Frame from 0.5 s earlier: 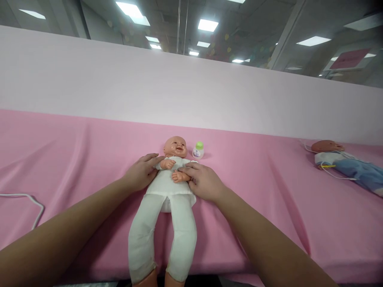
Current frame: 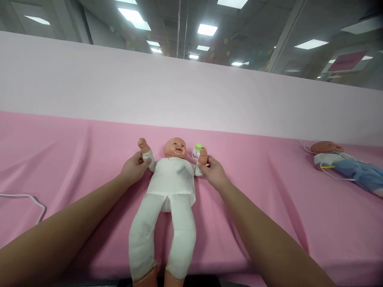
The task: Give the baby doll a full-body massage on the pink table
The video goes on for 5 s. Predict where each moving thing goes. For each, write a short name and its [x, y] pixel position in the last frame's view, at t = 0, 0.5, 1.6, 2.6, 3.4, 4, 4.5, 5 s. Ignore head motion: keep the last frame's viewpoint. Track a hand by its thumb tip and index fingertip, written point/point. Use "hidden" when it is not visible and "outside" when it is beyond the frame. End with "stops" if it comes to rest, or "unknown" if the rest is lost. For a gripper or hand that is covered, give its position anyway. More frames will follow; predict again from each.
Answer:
left hand: [150, 160]/[148, 161] [147, 159]/[142, 159] [147, 157]/[143, 164] [157, 166]/[161, 158] [146, 159]/[138, 159] [147, 161]/[140, 158] stops
right hand: [199, 165]/[199, 161] [208, 160]/[210, 156] unknown

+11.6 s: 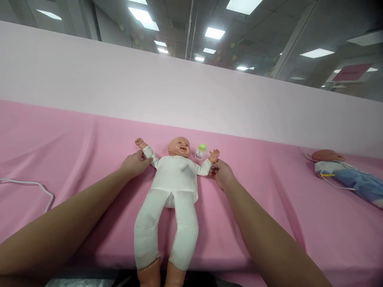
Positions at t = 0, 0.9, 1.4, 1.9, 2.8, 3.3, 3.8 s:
left hand: [152, 158]/[146, 159] [156, 160]/[156, 156] [160, 164]/[165, 157] [150, 156]/[145, 157] [144, 156]/[133, 146] [144, 162]/[137, 151] [148, 165]/[145, 156]
right hand: [212, 165]/[210, 160] [207, 164]/[205, 160] [193, 173]/[194, 169] [206, 161]/[207, 164] [204, 163]/[204, 161] stops

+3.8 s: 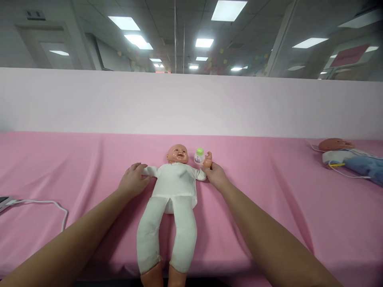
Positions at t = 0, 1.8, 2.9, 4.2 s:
right hand: [202, 166]/[202, 165] [201, 167]/[201, 167] [191, 179]/[187, 170] [198, 170]/[200, 166]

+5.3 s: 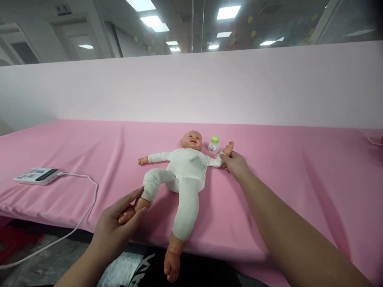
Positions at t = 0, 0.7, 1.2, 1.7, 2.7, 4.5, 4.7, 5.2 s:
left hand: [146, 206]/[143, 190] [179, 170]/[179, 159] [157, 191]/[154, 177] [149, 213]/[149, 193] [153, 193]/[148, 179] unknown
right hand: [221, 155]/[222, 156] [205, 167]/[196, 157] [219, 157]/[221, 155] [220, 156]/[222, 154] [214, 157]/[216, 154] [210, 155]/[210, 151] [203, 162]/[201, 150] [207, 158]/[206, 152]

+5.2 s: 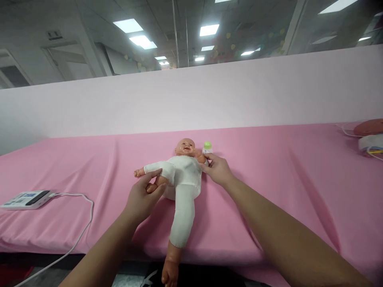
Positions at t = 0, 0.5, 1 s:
left hand: [166, 184]/[161, 174] [154, 226]/[150, 210] [176, 182]/[171, 170]
right hand: [201, 164]/[200, 159] [217, 157]/[216, 156] [201, 172]/[192, 163]

